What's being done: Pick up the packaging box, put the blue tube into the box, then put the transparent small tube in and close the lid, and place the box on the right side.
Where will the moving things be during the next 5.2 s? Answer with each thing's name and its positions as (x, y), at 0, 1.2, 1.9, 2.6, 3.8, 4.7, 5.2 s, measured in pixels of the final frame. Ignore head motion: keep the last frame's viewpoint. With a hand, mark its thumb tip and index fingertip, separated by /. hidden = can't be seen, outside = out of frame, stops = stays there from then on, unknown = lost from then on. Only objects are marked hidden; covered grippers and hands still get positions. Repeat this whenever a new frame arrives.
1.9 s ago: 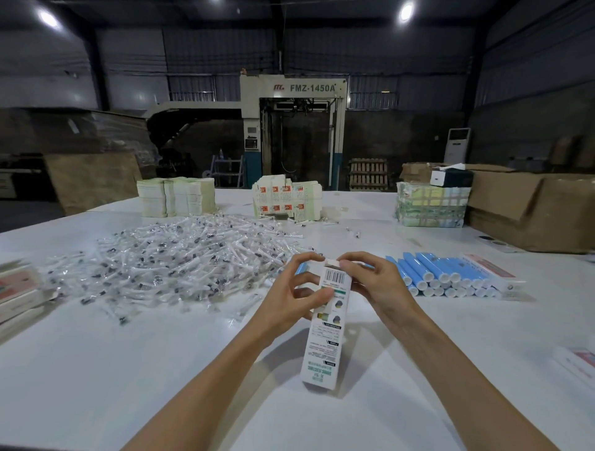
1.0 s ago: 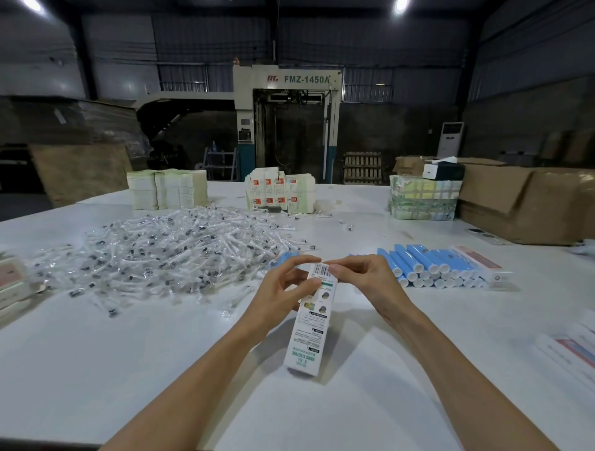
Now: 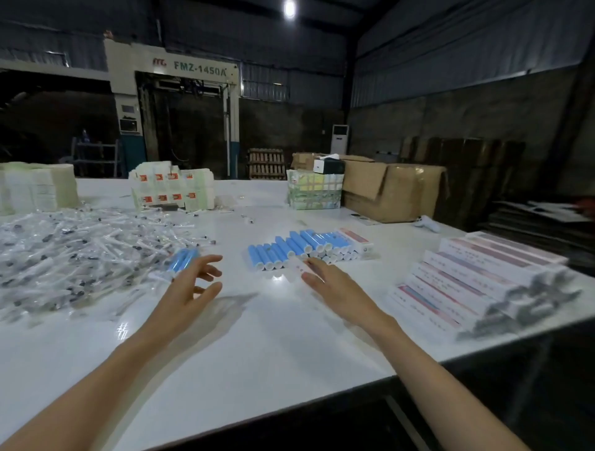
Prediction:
white and pink packaging box: hidden outside outside outside (161, 276) (181, 278) (183, 280)
blue tube: (178, 260) (178, 260) (178, 260) (178, 260) hidden (195, 189) (198, 205)

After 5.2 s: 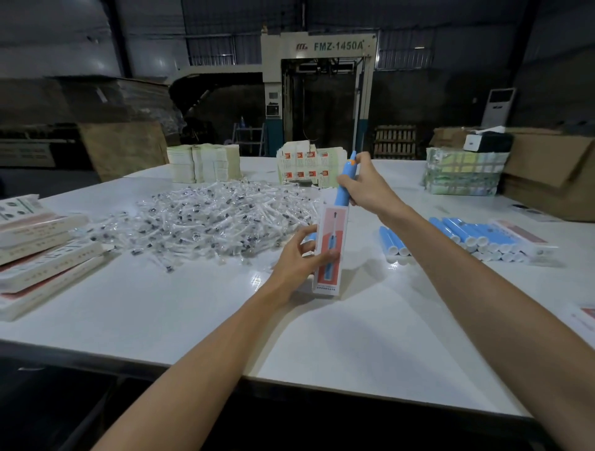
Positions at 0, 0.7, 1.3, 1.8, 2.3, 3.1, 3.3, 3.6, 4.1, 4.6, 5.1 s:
white and pink packaging box: (330, 250) (288, 226) (283, 224) (339, 254) (341, 256) (346, 257) (346, 262) (342, 265) (346, 278) stops
small transparent wrapped tube: hidden hidden hidden (388, 169) (347, 191) hidden hidden hidden hidden hidden hidden
left hand: (338, 248)/(322, 228) (293, 223)/(288, 214) (286, 224)/(280, 217) (346, 253)/(332, 232) (348, 253)/(335, 231) (347, 241)/(326, 212) (339, 235)/(326, 201) (337, 236)/(335, 210) (346, 243)/(343, 221) (347, 245)/(345, 223) (348, 246)/(338, 228)
right hand: (339, 175)/(348, 164) (316, 245)/(303, 237) (281, 275)/(276, 260) (395, 166)/(400, 152) (349, 188)/(348, 181) (348, 230)/(357, 203) (347, 232)/(354, 206) (345, 233)/(348, 216) (369, 217)/(364, 217) (365, 224)/(357, 222) (366, 213)/(357, 223)

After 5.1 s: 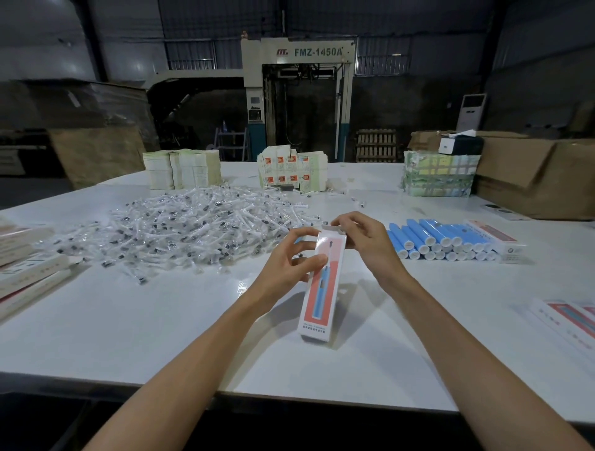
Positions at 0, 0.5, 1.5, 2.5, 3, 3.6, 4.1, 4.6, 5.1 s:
white and pink packaging box: (323, 285) (321, 285) (315, 287) (322, 268) (496, 264) outside outside hidden hidden
left hand: (325, 251)/(315, 234) (324, 252)/(314, 234) (321, 247)/(315, 218) (318, 255)/(301, 240) (323, 269)/(322, 257) (315, 276)/(325, 271) (320, 273)/(321, 276) (216, 255)/(217, 251) (37, 290)/(5, 278)
right hand: (342, 218)/(334, 227) (335, 230)/(326, 231) (334, 240)/(329, 233) (309, 282)/(321, 253) (479, 272)/(499, 257) (592, 326)/outside (376, 253)/(376, 254) (319, 261)/(319, 270) (317, 261)/(316, 270)

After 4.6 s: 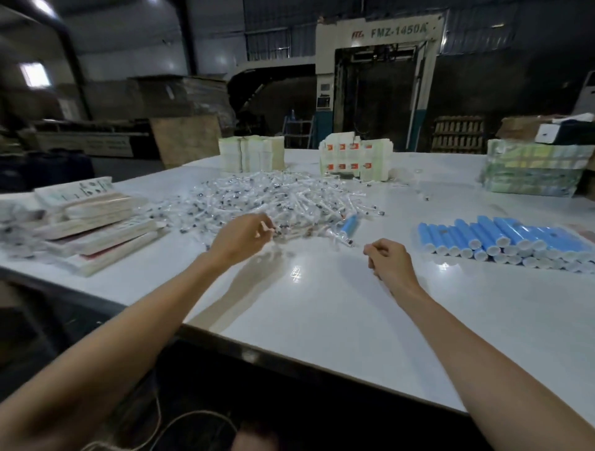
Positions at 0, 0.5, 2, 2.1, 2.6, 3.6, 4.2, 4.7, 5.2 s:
white and pink packaging box: (110, 237) (131, 231) (278, 210) (270, 206) (261, 207) (276, 225) (268, 226) (267, 224) (286, 220)
blue tube: (349, 226) (349, 226) (343, 218) (342, 221) (352, 217) (356, 168) (335, 190) hidden hidden
left hand: (269, 231)/(270, 228) (134, 245)/(114, 233) (330, 231)/(322, 219) (332, 227)/(320, 214) (324, 221)/(327, 222) (337, 234)/(333, 226) (341, 236)/(330, 219) (329, 237)/(313, 199) (323, 234)/(295, 213)
right hand: (367, 249)/(366, 257) (365, 248)/(363, 257) (340, 223)/(344, 219) (337, 227)/(342, 222) (360, 231)/(369, 222) (350, 175)/(377, 129) (333, 196)/(344, 191) (377, 210)/(373, 202) (353, 237)/(354, 235)

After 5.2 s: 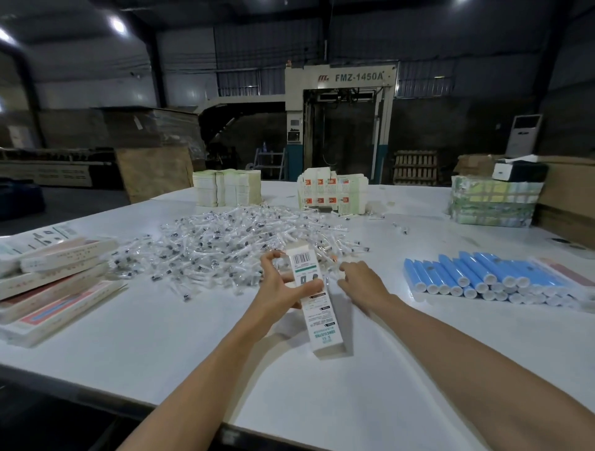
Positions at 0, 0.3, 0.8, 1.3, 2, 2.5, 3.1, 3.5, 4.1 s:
white and pink packaging box: (315, 299) (317, 290) (322, 290) (324, 292) (324, 289) (349, 299) (358, 310) (364, 312) (362, 314)
small transparent wrapped tube: (338, 267) (356, 250) (328, 203) (320, 226) hidden hidden hidden hidden hidden
left hand: (319, 282)/(287, 258) (322, 278)/(296, 251) (333, 280)/(302, 235) (336, 282)/(304, 244) (334, 280)/(303, 242) (358, 283)/(344, 242) (374, 289)/(360, 250) (383, 292)/(366, 251) (379, 295)/(356, 244)
right hand: (344, 279)/(344, 276) (368, 275)/(359, 250) (331, 204)/(332, 181) (316, 224)/(320, 215) (344, 240)/(346, 225) (358, 265)/(358, 248) (383, 246)/(379, 244) (390, 243)/(385, 252) (381, 254)/(377, 258)

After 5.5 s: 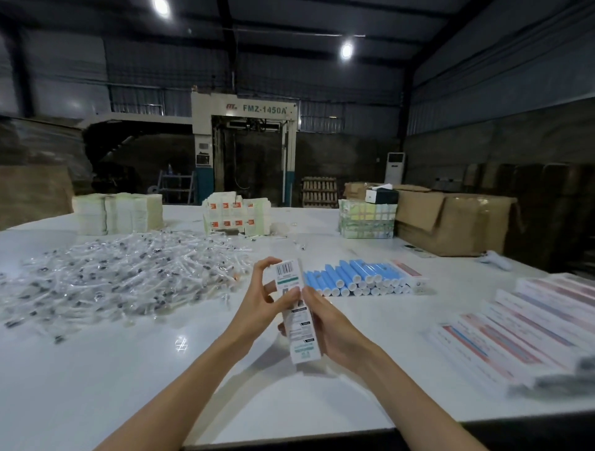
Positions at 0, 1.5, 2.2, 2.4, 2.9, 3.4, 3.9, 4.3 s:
white and pink packaging box: outside outside outside outside (17, 268) (229, 312) (239, 296) (230, 299)
left hand: (299, 288)/(280, 261) (250, 330)/(256, 324) outside outside outside (220, 334)/(228, 327) (249, 283)/(249, 285) (239, 288)/(240, 286)
right hand: (301, 287)/(286, 288) (440, 313)/(452, 304) (267, 320)/(261, 328) (262, 324)/(256, 331) (258, 323)/(252, 330) (243, 291)/(249, 281) (279, 278)/(279, 283) (325, 271)/(326, 268)

